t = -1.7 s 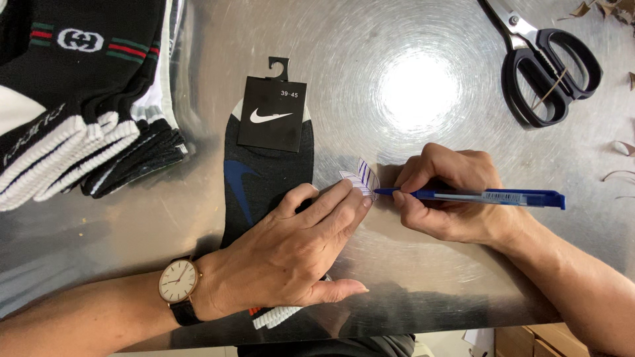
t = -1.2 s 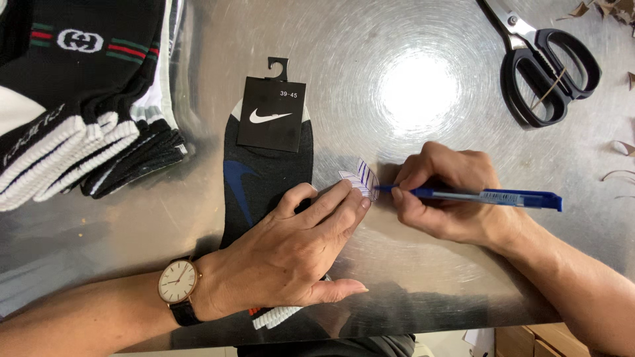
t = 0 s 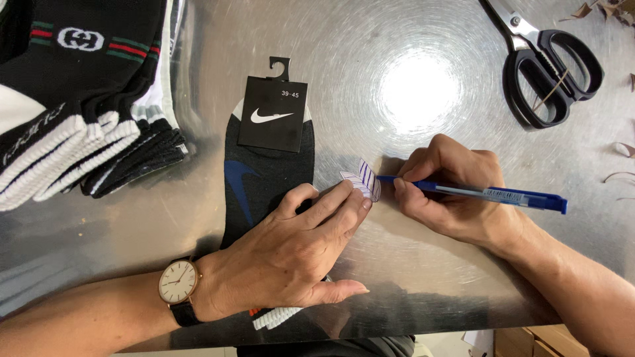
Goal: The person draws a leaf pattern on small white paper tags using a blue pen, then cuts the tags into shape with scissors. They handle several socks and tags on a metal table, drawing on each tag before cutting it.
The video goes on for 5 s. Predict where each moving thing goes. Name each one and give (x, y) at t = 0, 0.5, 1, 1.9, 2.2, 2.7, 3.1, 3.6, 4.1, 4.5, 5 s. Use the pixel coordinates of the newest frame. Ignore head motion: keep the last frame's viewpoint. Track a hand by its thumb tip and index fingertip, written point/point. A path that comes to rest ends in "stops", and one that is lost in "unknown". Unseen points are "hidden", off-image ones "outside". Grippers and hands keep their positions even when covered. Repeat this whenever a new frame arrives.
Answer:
blue ballpoint pen: (471, 192) (472, 196) (476, 196) (476, 194) (476, 195) (474, 194) (475, 197) (496, 170) (486, 181) (482, 186) (480, 186)
white leaf-patterned paper tag: (363, 179) (364, 180) (362, 179) (361, 178) (360, 178) (361, 178) (362, 178) (371, 185) (381, 200) stops
right hand: (397, 185)/(418, 182) (395, 194)/(415, 190) (400, 198)/(419, 193) (399, 191)/(420, 188) (398, 195)/(419, 190) (398, 195)/(416, 191) (397, 194)/(417, 191) (416, 174)/(430, 170) (405, 190)/(425, 186) (404, 197)/(424, 194) (401, 194)/(422, 189)

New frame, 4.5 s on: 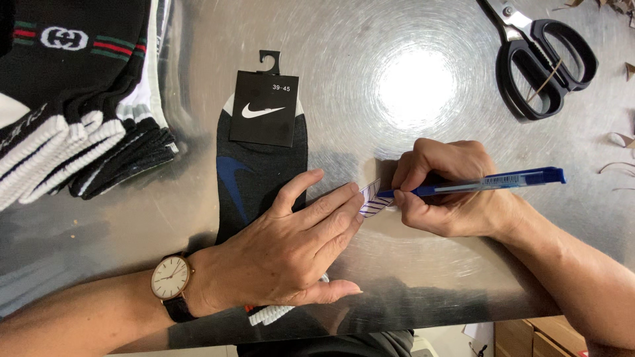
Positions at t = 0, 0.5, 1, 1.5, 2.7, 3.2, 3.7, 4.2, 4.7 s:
blue ballpoint pen: (472, 185) (470, 185) (470, 187) (469, 187) (467, 195) (465, 200) (464, 195) stops
left hand: (357, 299)/(356, 219) (357, 299)/(354, 223) (357, 298)/(354, 222) (356, 297)/(354, 223) (352, 298)/(341, 239) stops

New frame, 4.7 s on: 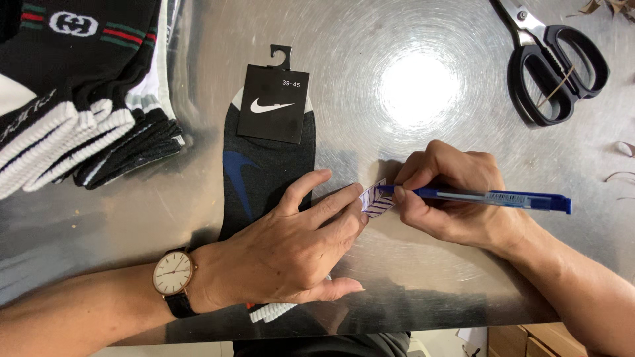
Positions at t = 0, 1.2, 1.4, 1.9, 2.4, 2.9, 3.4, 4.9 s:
blue ballpoint pen: (474, 196) (475, 206) (470, 209) (467, 209) (469, 209) (468, 209) (468, 208) (399, 184)
left hand: (355, 297)/(350, 234) (354, 295)/(345, 236) (354, 295)/(343, 240) (353, 296)/(342, 239) (353, 295)/(344, 238) (353, 296)/(343, 240) (352, 295)/(339, 241) unknown
right hand: (396, 197)/(416, 192) (395, 213)/(416, 207) (392, 214)/(413, 208) (391, 214)/(411, 208) (389, 210)/(410, 204) (391, 212)/(411, 207) (389, 207)/(410, 201) (374, 207)/(365, 193)

